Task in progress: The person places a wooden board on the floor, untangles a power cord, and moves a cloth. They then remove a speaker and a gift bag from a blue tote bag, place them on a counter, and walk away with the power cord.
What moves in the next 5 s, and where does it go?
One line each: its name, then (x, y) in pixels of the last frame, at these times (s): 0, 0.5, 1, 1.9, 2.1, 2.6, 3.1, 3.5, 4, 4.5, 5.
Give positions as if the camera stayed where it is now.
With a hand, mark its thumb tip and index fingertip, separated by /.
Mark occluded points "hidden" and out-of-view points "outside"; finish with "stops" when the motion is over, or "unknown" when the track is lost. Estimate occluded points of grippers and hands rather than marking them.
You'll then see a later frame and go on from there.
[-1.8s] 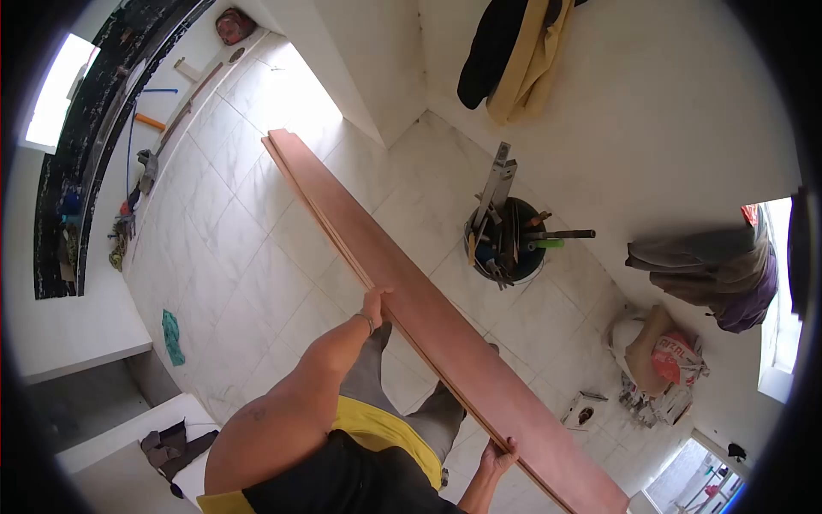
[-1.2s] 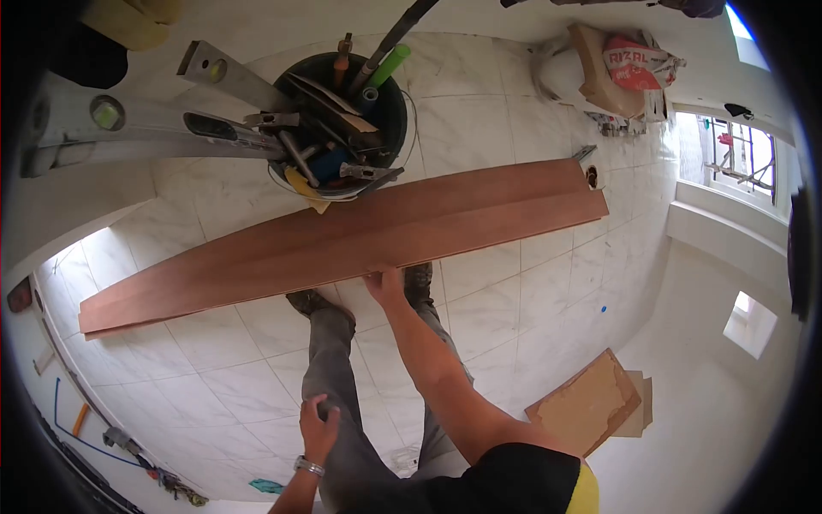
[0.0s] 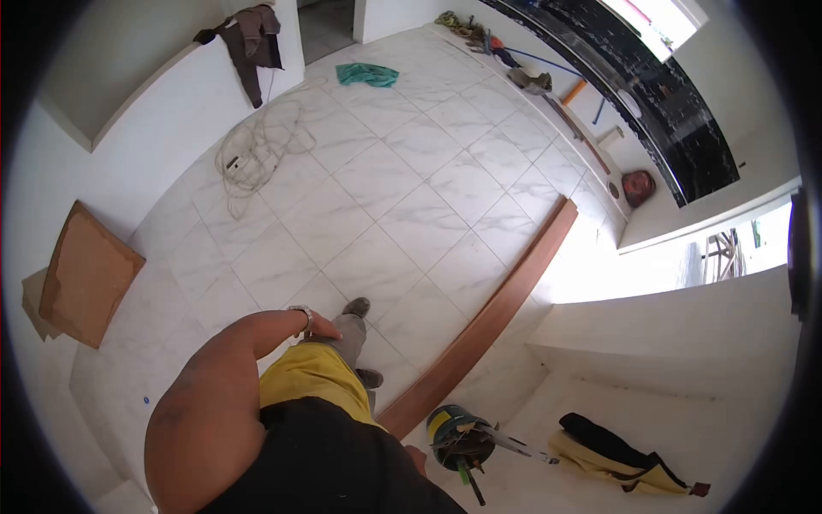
white extension cord with socket box: (257, 152) (257, 152) (257, 152) (257, 152) (255, 152) (260, 115) (360, 48) (385, 52) (409, 31) (469, 7) outside
left hand: (346, 339)/(335, 332) (241, 277)/(245, 276) (225, 268)/(227, 268) (249, 151)/(246, 152) (255, 157)/(253, 159) (291, 120)/(292, 125) (343, 54)/(352, 69) (270, 74)/(281, 71) (381, 12)/(385, 16) (473, 1)/(475, 11) (371, 35)/(373, 36)
right hand: (409, 441)/(405, 440) (405, 301)/(406, 301) (356, 186)/(359, 190) (346, 175)/(351, 186) (329, 149)/(334, 158) (303, 113)/(306, 120) (397, 8)/(398, 18) (551, 44)/(548, 52) (476, 26)/(474, 30) outside outside

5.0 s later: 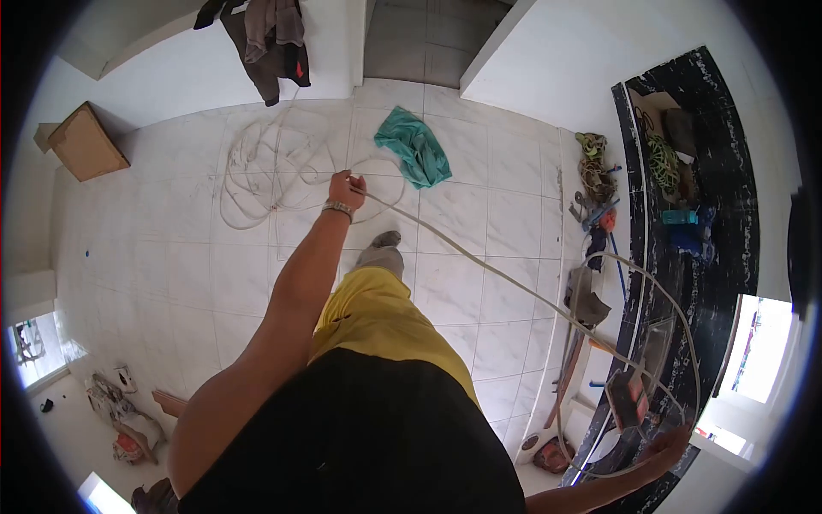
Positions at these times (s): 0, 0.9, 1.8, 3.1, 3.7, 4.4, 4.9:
white extension cord with socket box: (616, 360) (600, 350) (689, 319) (656, 115) (640, 82) outside outside
left hand: (346, 172)/(348, 178) (630, 359)/(632, 358) (484, 146)/(483, 151) (380, 157)/(381, 157) (379, 97)/(377, 100) outside outside
right hand: (686, 426)/(686, 418) (631, 387)/(624, 380) (726, 395)/(723, 398) (690, 122)/(690, 123) (684, 99)/(684, 103) (677, 66)/(680, 71) (650, 68)/(652, 71)

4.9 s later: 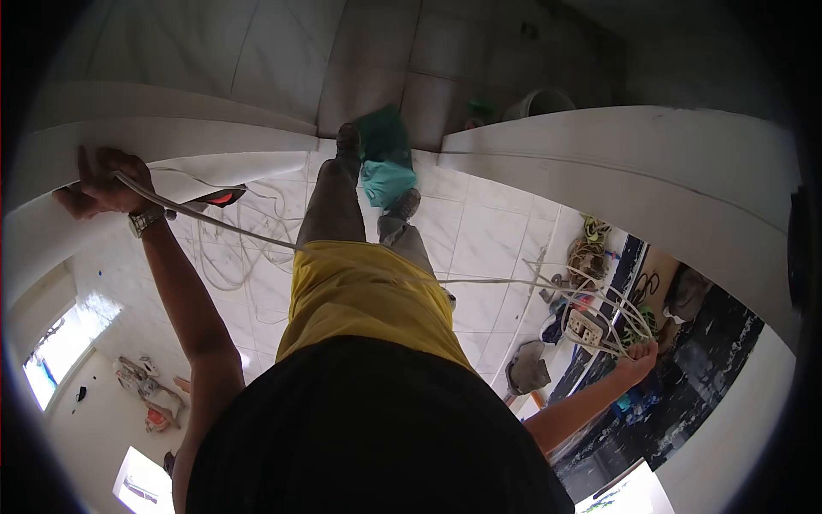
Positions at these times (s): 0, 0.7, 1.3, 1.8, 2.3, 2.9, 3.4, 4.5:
white extension cord with socket box: (584, 308) (562, 243) (485, 367) (474, 430) (525, 343) (465, 420) (452, 393) (437, 401)
green cloth: (384, 157) (384, 157) (384, 157) (384, 157) (384, 157) (399, 201) (399, 203) (411, 205)
left hand: (101, 144)/(84, 145) (105, 144)/(94, 143) (102, 175)/(91, 165) (86, 242)/(84, 224) (254, 312)/(267, 295) (410, 192)/(407, 192) (373, 175)/(374, 167) (434, 232)/(443, 225)
right hand: (655, 340)/(650, 350) (647, 301)/(644, 315) (625, 343)/(620, 355) (620, 367)/(614, 384) (573, 384)/(571, 395) (503, 439)/(502, 444) (488, 416)/(486, 420) (463, 428)/(462, 433)

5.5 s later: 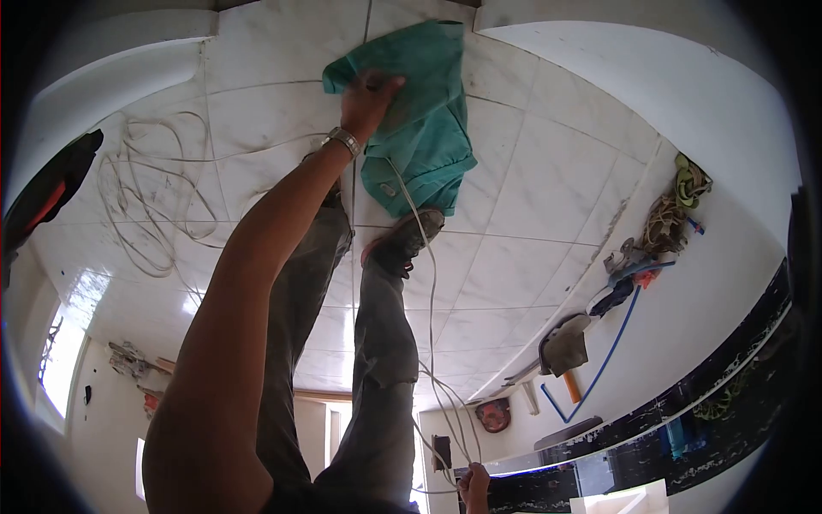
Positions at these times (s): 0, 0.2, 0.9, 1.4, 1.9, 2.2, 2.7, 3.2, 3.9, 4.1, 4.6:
white extension cord with socket box: (446, 430) (440, 423) (416, 446) (425, 426) (430, 423) (441, 427) (449, 446) (461, 472) hidden hidden outside
green cloth: (411, 113) (402, 116) (403, 128) (393, 128) (384, 77) (363, 84) (182, 119) (293, 66) stops
left hand: (397, 83)/(379, 77) (352, 81)/(348, 79) (437, 217)/(442, 199) (424, 202)/(432, 177) (412, 162)/(412, 137) (320, 101)/(303, 38) unknown
right hand: (470, 466)/(475, 471) (466, 461)/(472, 465) (426, 471)/(423, 470) (436, 470)/(437, 472) (435, 457)/(442, 464) (447, 458)/(450, 461) (469, 470)/(467, 471) (485, 493)/(484, 494) unknown

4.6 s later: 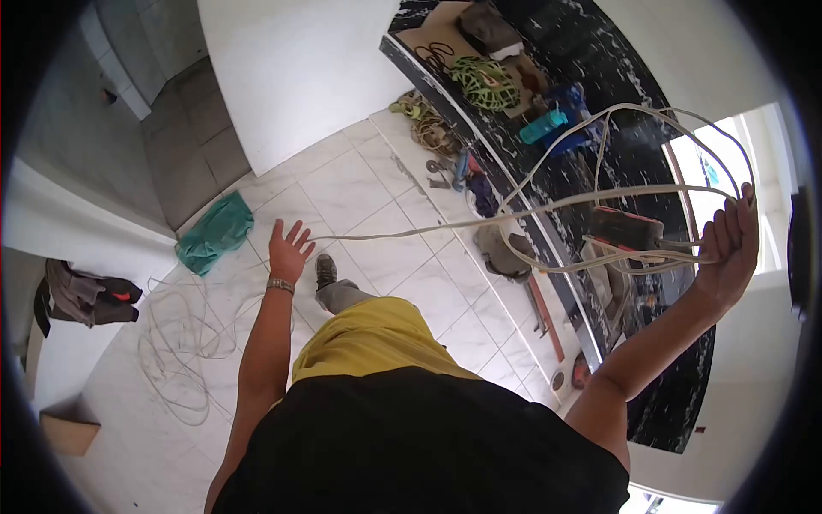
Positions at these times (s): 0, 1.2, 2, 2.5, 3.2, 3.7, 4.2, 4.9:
white extension cord with socket box: (623, 212) (582, 375) (614, 399) (564, 390) (612, 403) (606, 401) (606, 399) (581, 383)
left hand: (287, 226)/(292, 223) (600, 399)/(604, 391) (306, 378)/(303, 385) (576, 372)/(563, 370) (326, 414)/(323, 423) (499, 319)/(496, 313) (561, 372)/(560, 371) (449, 357)/(456, 345)
right hand: (742, 200)/(740, 179) (628, 372)/(619, 361) (644, 370)/(641, 369) (594, 373)/(580, 374) (672, 367)/(663, 365) (645, 373)/(642, 367) (635, 394)/(636, 389) (635, 375)/(627, 379)

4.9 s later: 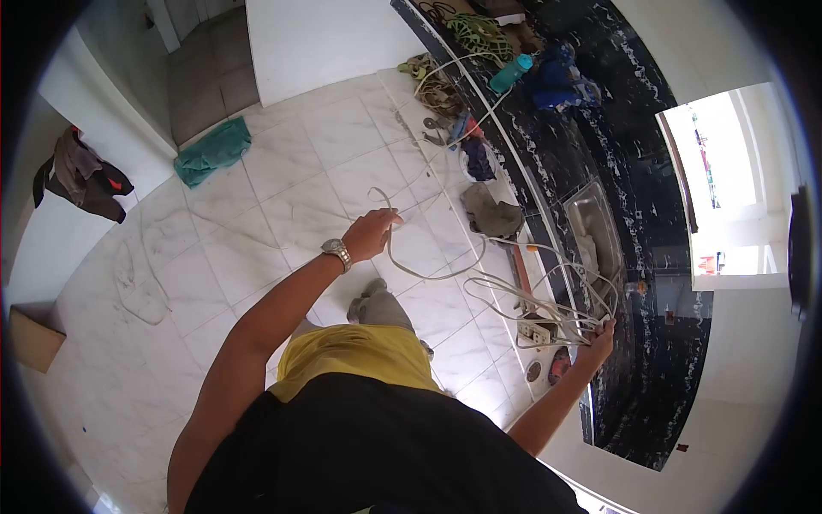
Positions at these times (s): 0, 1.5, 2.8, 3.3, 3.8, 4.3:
white extension cord with socket box: (546, 302) (573, 178) (489, 174) (379, 130) (280, 102) (179, 99)
left hand: (387, 237)/(397, 223) (497, 67)/(495, 66) (268, 318)/(275, 319) (191, 205)/(195, 201) (151, 332)/(154, 329) (222, 412)/(226, 411)
right hand: (617, 319)/(607, 323) (624, 258)/(619, 257) (542, 157)/(538, 165) (445, 63)/(441, 71) (324, 6)/(322, 15) (211, 17)/(210, 24)

